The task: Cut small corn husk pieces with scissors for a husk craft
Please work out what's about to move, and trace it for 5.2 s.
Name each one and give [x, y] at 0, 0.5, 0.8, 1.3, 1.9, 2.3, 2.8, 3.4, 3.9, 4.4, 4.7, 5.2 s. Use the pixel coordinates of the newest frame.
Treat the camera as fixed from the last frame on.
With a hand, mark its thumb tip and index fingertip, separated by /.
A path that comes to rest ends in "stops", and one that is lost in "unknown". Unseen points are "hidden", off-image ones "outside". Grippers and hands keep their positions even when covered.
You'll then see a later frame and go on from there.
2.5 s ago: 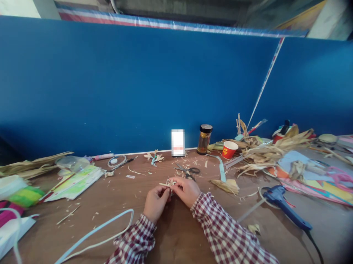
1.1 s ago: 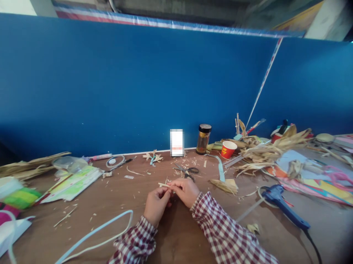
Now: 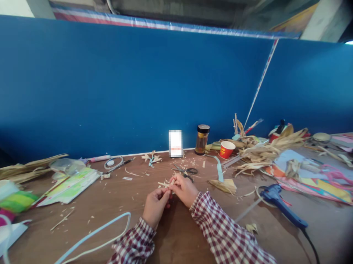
thin pale stick: [164, 184] [184, 167] [166, 181] [166, 181] [162, 187] [164, 185] [163, 185] [164, 184] [177, 172] [176, 174] [176, 174] [172, 175]
short corn husk strip: [166, 184] [174, 185] [164, 184] [165, 187] [164, 184] [165, 184] [165, 182] [166, 184] [157, 179] [158, 183] stops
short corn husk strip: hidden hidden hidden hidden hidden hidden hidden hidden [158, 192] [158, 192] [159, 189] [160, 181]
left hand: [172, 190]/[173, 195] [173, 190]/[173, 197] [171, 191]/[170, 197] [167, 186]/[164, 188] [168, 187]/[167, 189] [170, 189]/[170, 195] [168, 187]/[168, 190] [171, 189]/[170, 194] [154, 185]/[155, 183] [153, 185]/[155, 182] [159, 191]/[158, 194] [159, 186]/[160, 188]
right hand: [171, 186]/[170, 181] [186, 170]/[184, 164] [173, 183]/[168, 175] [172, 183]/[169, 181] [169, 188]/[168, 180] [170, 185]/[167, 187] [171, 184]/[169, 178] [169, 185]/[167, 188] [185, 173]/[184, 176] [181, 176]/[180, 178] [182, 176]/[181, 178] [178, 178]/[176, 177]

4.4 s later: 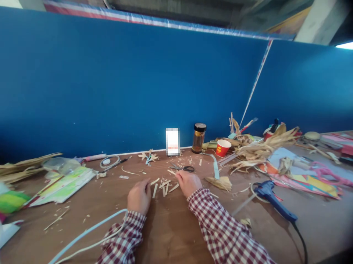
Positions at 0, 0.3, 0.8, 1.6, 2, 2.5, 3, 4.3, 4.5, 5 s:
thin pale stick: [173, 172] [172, 172] [169, 173] [162, 182] [160, 184] [165, 175] [163, 182] [158, 183] stops
short corn husk strip: [155, 191] [156, 188] [157, 180] [163, 182] stops
left hand: [149, 184]/[151, 180] [156, 190]/[154, 193] [156, 184]/[156, 186] [168, 186]/[167, 188] [168, 188]/[167, 192] [165, 188]/[164, 191] [168, 189]/[166, 193] [162, 187]/[161, 186] [166, 189]/[165, 188] [166, 189]/[166, 193]
right hand: [177, 174]/[177, 177] [178, 175]/[177, 177] [174, 176]/[173, 176] [167, 183]/[165, 186] [166, 184]/[163, 188] [173, 177]/[172, 166] [169, 182]/[165, 175] [165, 185]/[165, 175] [165, 186]/[163, 184] [165, 187]/[161, 187]

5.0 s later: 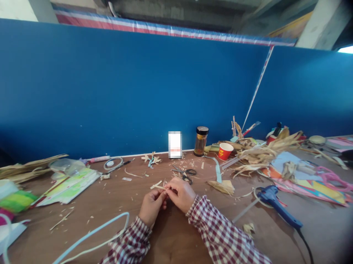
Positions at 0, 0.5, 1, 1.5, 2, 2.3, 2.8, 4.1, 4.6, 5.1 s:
thin pale stick: [161, 188] [163, 184] [164, 180] [161, 187] [161, 187] [162, 184] [174, 174] [174, 174] [168, 178] [164, 186]
short corn husk strip: [165, 185] [165, 185] [162, 181] [164, 184] [164, 185] [165, 185] [151, 179] hidden hidden hidden
short corn husk strip: hidden hidden hidden hidden hidden hidden [165, 187] [162, 183] [163, 178] [161, 183]
left hand: [169, 191]/[168, 195] [169, 191]/[168, 197] [163, 188]/[165, 189] [168, 191]/[169, 194] [168, 191]/[168, 193] [169, 192]/[169, 196] [147, 185]/[150, 182] [165, 186]/[166, 187] [167, 183]/[165, 181] [170, 187]/[170, 189]
right hand: [168, 189]/[163, 190] [170, 184]/[166, 185] [173, 182]/[171, 173] [167, 188]/[163, 189] [167, 188]/[164, 188] [169, 185]/[165, 187] [181, 176]/[178, 175] [181, 177]/[178, 177] [175, 180]/[170, 178] [170, 187]/[167, 185]

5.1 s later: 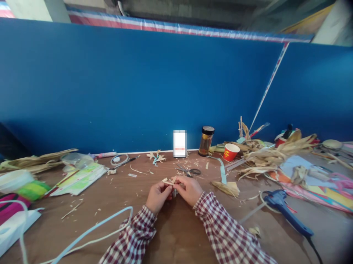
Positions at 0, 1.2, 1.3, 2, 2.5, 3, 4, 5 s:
thin pale stick: [169, 183] [180, 169] [170, 178] [173, 176] [175, 175] [170, 177] [170, 178] [181, 171]
short corn husk strip: [166, 180] [170, 177] [170, 178] [176, 182] [174, 186] [168, 182] [172, 183] [158, 179]
left hand: [174, 185]/[174, 187] [172, 183]/[171, 185] [171, 183]/[171, 183] [177, 187]/[176, 191] [177, 188]/[176, 190] [170, 181]/[169, 182] [174, 186]/[175, 188] [155, 181]/[156, 180]
right hand: [175, 184]/[171, 182] [188, 172]/[186, 162] [179, 179]/[180, 163] [183, 176]/[179, 177] [178, 180]/[174, 178] [175, 184]/[171, 181] [176, 181]/[173, 179] [187, 174]/[184, 175]

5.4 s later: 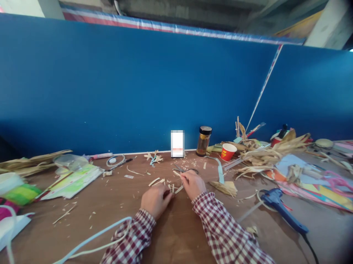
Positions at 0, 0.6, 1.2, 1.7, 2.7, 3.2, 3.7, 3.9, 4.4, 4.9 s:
thin pale stick: [178, 174] [177, 174] [168, 180] [165, 183] [165, 184] [185, 167] [168, 180] [165, 183] stops
short corn husk strip: [170, 188] [168, 188] [166, 177] [167, 182] [166, 183] [177, 187] [169, 185] [166, 182] [163, 182] [164, 179]
left hand: [170, 192]/[170, 192] [167, 189]/[169, 190] [167, 183]/[167, 183] [171, 186]/[171, 190] [173, 187]/[172, 191] [176, 190]/[174, 195] [173, 189]/[173, 191] [170, 185]/[169, 187] [166, 183]/[162, 186] [165, 182]/[163, 176]
right hand: [183, 176]/[180, 177] [183, 177]/[179, 176] [174, 182]/[173, 174] [172, 184]/[168, 184] [171, 186]/[168, 184] [187, 171]/[184, 172] [174, 182]/[170, 182] [172, 185]/[168, 184] [173, 183]/[169, 183] [172, 184]/[171, 175]

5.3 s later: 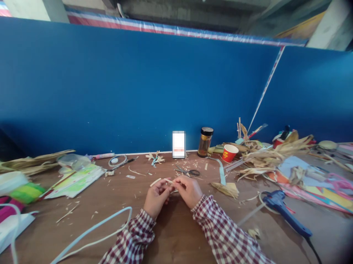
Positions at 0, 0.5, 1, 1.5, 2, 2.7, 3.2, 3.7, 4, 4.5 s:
thin pale stick: [170, 181] [168, 184] [180, 172] [180, 174] [180, 174] [180, 174] [170, 179] [166, 184] [169, 182] [170, 180]
short corn husk strip: [169, 184] [170, 183] [155, 177] [153, 180] stops
short corn husk strip: hidden hidden [171, 190] [171, 190] [171, 190] [173, 188] [170, 178] [168, 183] [171, 184] [169, 178]
left hand: [173, 187]/[172, 180] [174, 188]/[173, 193] [154, 181]/[157, 178] [152, 181]/[154, 181] [164, 187]/[165, 187] [169, 189]/[173, 186] [170, 184]/[169, 184] [173, 188]/[173, 190] [175, 188]/[173, 192] [171, 184]/[170, 187]
right hand: [175, 182]/[173, 185] [174, 183]/[171, 186] [188, 174]/[186, 175] [186, 176]/[183, 177] [186, 176]/[183, 177] [186, 176]/[183, 176] [176, 182]/[176, 172] [173, 185]/[170, 186] [175, 183]/[170, 184] [177, 181]/[177, 170]

